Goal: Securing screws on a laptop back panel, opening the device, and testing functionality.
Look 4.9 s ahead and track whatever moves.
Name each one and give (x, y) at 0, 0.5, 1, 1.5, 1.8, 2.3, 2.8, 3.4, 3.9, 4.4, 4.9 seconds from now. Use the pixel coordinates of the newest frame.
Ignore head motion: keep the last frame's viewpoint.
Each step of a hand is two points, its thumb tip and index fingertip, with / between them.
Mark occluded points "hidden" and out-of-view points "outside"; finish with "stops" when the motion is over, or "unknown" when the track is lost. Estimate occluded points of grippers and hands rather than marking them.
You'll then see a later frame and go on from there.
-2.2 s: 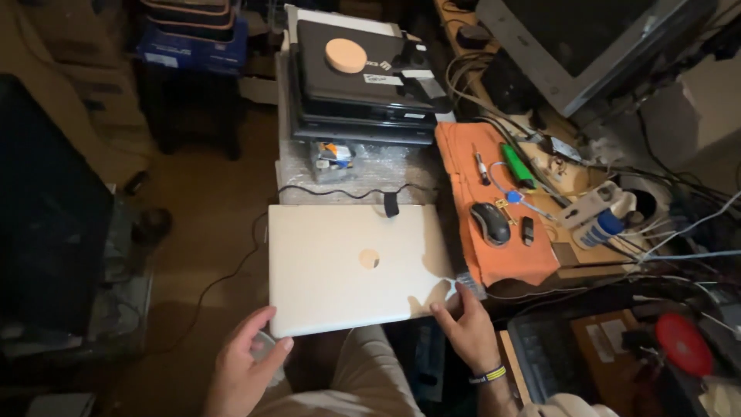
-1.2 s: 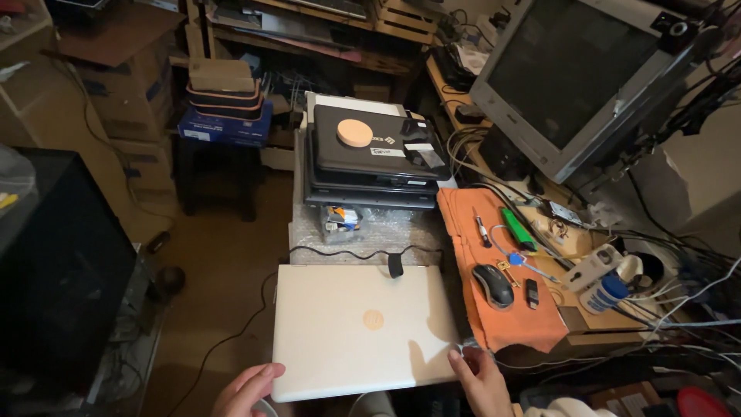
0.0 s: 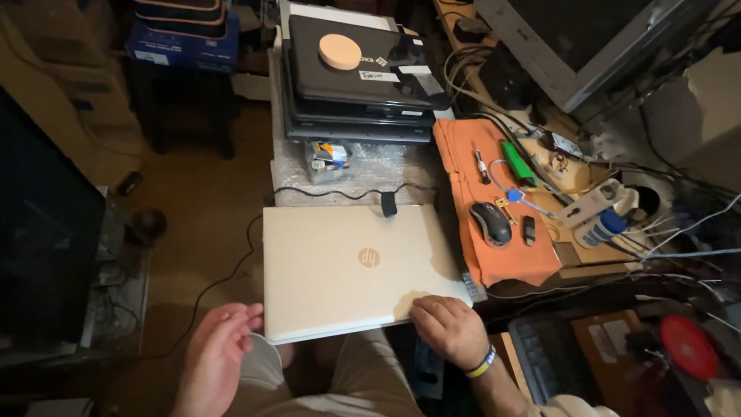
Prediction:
silver HP laptop: (361, 269) (359, 271) (348, 269) (344, 244) (344, 226) (347, 215) stops
left hand: (236, 317)/(243, 310) (261, 335)/(265, 323) (254, 336)/(264, 323) (258, 335)/(267, 322) (258, 334)/(267, 323) (259, 334)/(266, 320) (249, 288)/(247, 276) (248, 233)/(252, 214) (252, 238)/(255, 218) stops
right hand: (414, 317)/(413, 309) (424, 298)/(421, 292) (427, 247)/(431, 240) (424, 162)/(427, 157) (417, 125)/(417, 123) (401, 101)/(402, 95) (397, 217)/(398, 201) (440, 284)/(448, 265) (446, 285)/(445, 271) stops

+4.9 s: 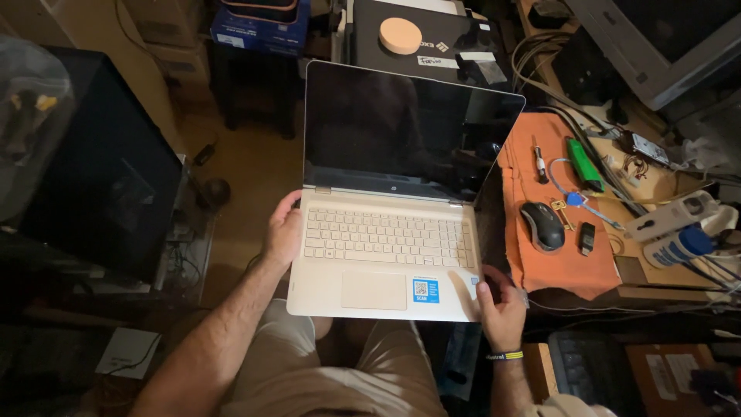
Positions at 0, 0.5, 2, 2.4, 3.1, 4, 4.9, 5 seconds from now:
left hand: (299, 212)/(306, 194) (298, 212)/(306, 193) (353, 234)/(346, 203) (362, 233)/(346, 205) (360, 225)/(341, 201) (361, 229)/(341, 210) stops
right hand: (481, 283)/(484, 268) (482, 282)/(483, 268) (447, 265)/(467, 232) (438, 243)/(452, 211) (461, 236)/(468, 208) (453, 234)/(460, 211) (449, 235)/(457, 213) (448, 236)/(456, 214)

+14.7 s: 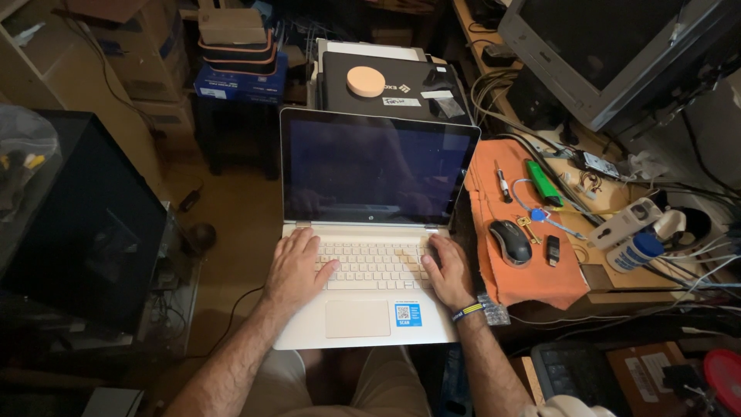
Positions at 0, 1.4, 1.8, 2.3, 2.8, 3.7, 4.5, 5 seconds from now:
left hand: (338, 259)/(319, 240) (338, 259)/(319, 240) (338, 259)/(319, 240) (338, 259)/(319, 240) (338, 260)/(319, 240) (338, 260)/(319, 240) (343, 291)/(329, 262) (316, 352)/(310, 317)
right hand: (423, 256)/(429, 239) (423, 256)/(429, 239) (423, 257)/(429, 239) (423, 256)/(429, 239) (423, 257)/(429, 239) (424, 256)/(430, 239) (415, 280)/(428, 251) (400, 348)/(416, 304)

